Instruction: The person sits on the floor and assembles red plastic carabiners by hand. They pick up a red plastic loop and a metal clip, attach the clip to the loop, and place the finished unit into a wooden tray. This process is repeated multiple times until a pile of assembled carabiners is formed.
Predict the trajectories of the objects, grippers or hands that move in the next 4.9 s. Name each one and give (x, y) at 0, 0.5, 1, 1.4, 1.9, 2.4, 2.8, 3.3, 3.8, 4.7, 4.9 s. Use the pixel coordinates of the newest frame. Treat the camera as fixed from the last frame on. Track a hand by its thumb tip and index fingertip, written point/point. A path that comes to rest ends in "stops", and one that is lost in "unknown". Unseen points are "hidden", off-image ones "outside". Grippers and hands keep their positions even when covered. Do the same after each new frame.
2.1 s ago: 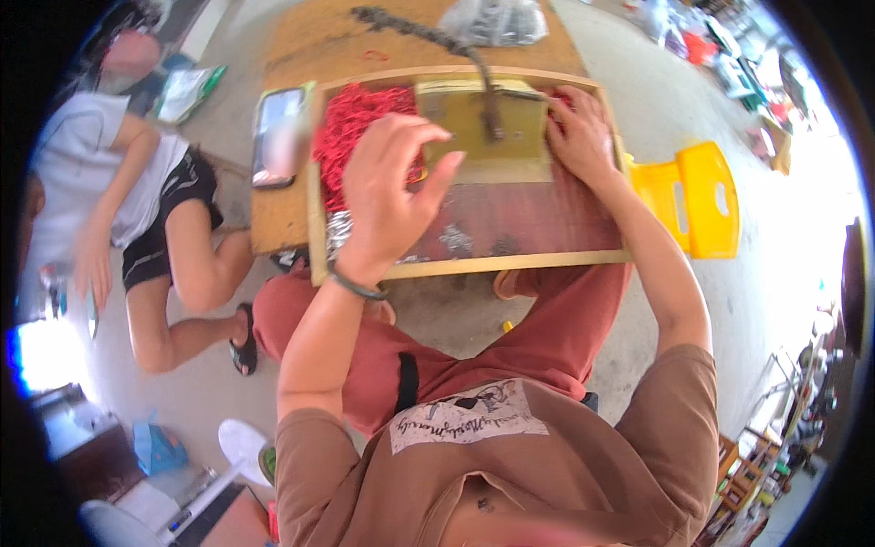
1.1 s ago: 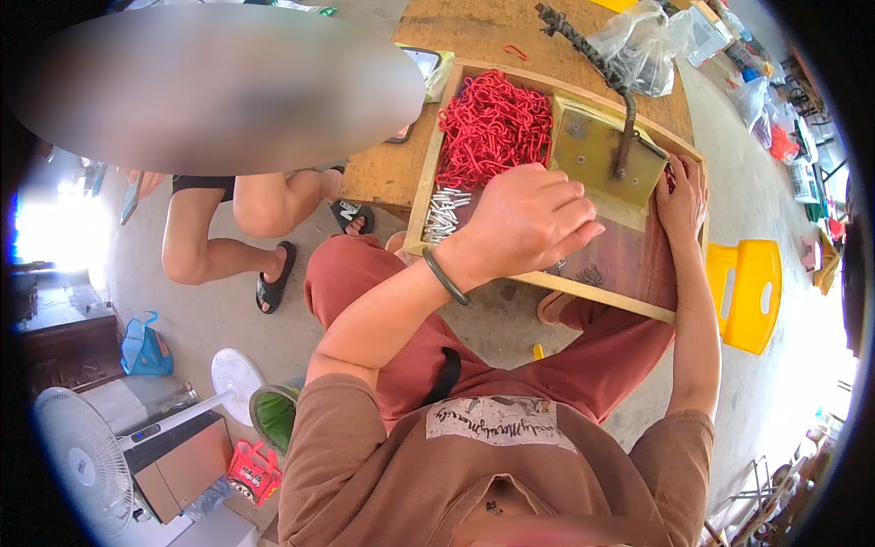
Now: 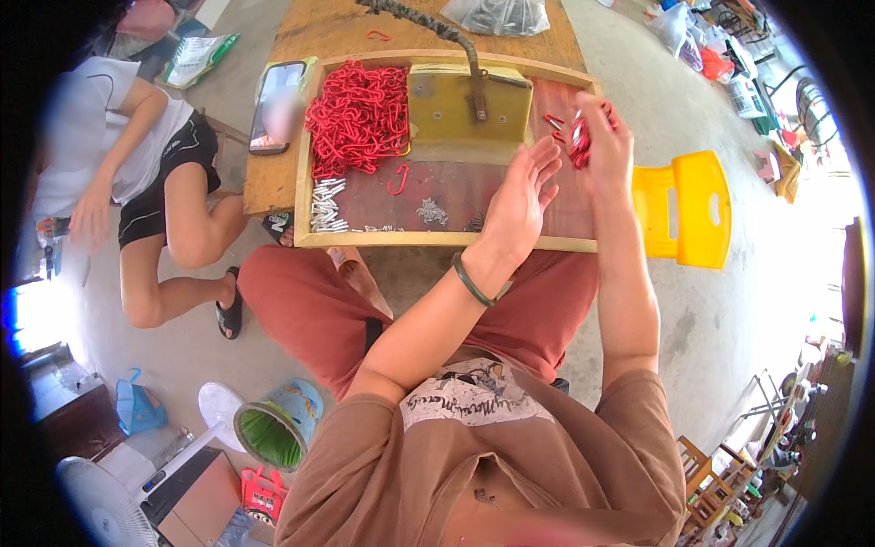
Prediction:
bunch of red carabiners: (584, 139) (510, 172) (484, 179) (478, 179) (492, 183) (510, 183) stops
left hand: (522, 146)/(553, 142) (485, 152)/(510, 146) (464, 151)/(484, 142) (455, 150)/(475, 138) (468, 153)/(486, 141) (486, 153)/(509, 140) (481, 153)/(502, 141) stops
right hand: (579, 100)/(573, 106) (485, 167)/(495, 146) (589, 162)/(594, 127) (584, 157)/(584, 134) (586, 152)/(584, 134) (547, 167)/(535, 145) (559, 153)/(554, 124) (593, 150)/(588, 141) (579, 156)/(566, 141) (571, 138)/(577, 126) (549, 145)/(548, 122)

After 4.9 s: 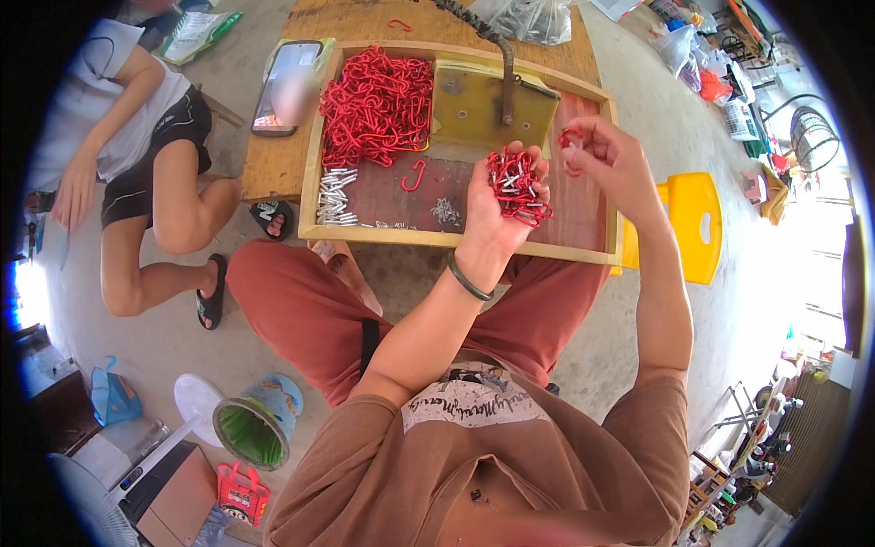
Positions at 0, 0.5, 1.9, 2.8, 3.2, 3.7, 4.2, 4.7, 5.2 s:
bunch of red carabiners: (517, 185) (521, 184) (510, 185) (384, 339) (399, 275) (504, 104) (761, 116) hidden hidden
left hand: (488, 156)/(511, 144) (489, 156)/(514, 142) (489, 153)/(515, 154) (377, 306)/(390, 311) (392, 231)/(413, 247) (505, 88)/(527, 102) (726, 88)/(766, 113) unknown
right hand: (566, 155)/(565, 131) (550, 171)/(553, 154) (532, 228)/(538, 220) (594, 271)/(596, 266) (555, 322)/(556, 307) (566, 353)/(556, 337) (603, 376)/(592, 356) (835, 253)/(816, 229) unknown

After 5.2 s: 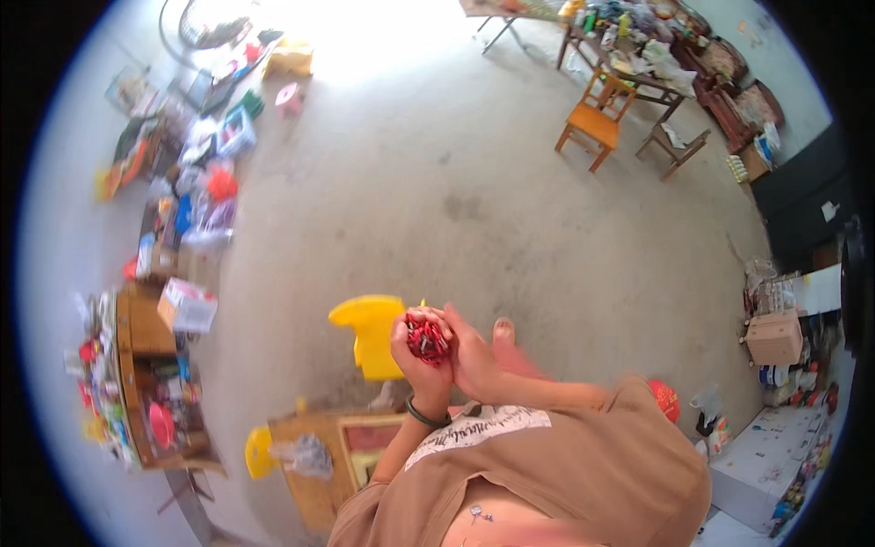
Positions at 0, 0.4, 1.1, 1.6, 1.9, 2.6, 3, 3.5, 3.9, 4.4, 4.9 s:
bunch of red carabiners: (428, 339) (551, 129) (662, 87) (729, 116) (745, 111) (775, 122) (772, 113) (758, 85) (749, 68) (726, 42) (705, 27)
left hand: (400, 318)/(422, 317) (536, 111)/(548, 112) (657, 71)/(664, 79) (733, 110)/(733, 114) (751, 112)/(751, 111) (778, 121)/(778, 121) (772, 111)/(773, 111) (764, 88)/(765, 89) (749, 63)/(748, 63) (729, 40)/(728, 39) (706, 18)/(706, 18)
right hand: (448, 305)/(421, 312) (559, 113)/(534, 112) (678, 96)/(667, 87) (732, 121)/(727, 115) (748, 118)/(743, 112) (777, 125)/(772, 120) (773, 117)/(770, 112) (763, 92)/(760, 90) (747, 68)/(745, 66) (725, 44)/(722, 43) (705, 26)/(703, 25)

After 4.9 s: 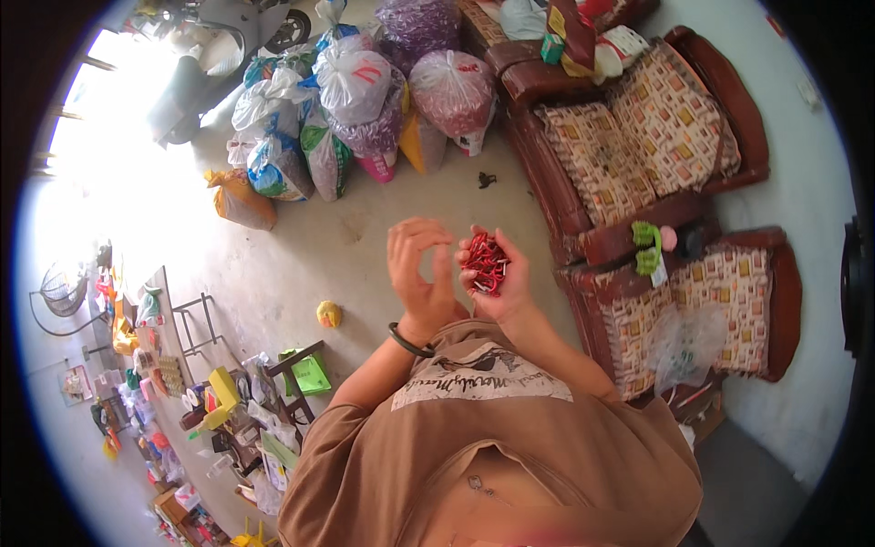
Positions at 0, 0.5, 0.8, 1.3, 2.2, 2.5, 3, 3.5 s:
bunch of red carabiners: (484, 261) (465, 98) (450, 92) (438, 107) (440, 112) hidden hidden hidden
left hand: (446, 245)/(446, 240) (405, 100)/(404, 101) (430, 74)/(426, 68) (434, 89)/(432, 89) (431, 90)/(429, 91) (385, 118)/(384, 117) (381, 384)/(383, 388) (458, 482)/(466, 477)
right hand: (498, 230)/(475, 228) (472, 83)/(459, 85) (452, 81)/(446, 85) (441, 97)/(437, 101) (448, 106)/(447, 108) (432, 129)/(438, 129) (416, 260)/(412, 262) (338, 390)/(343, 386)

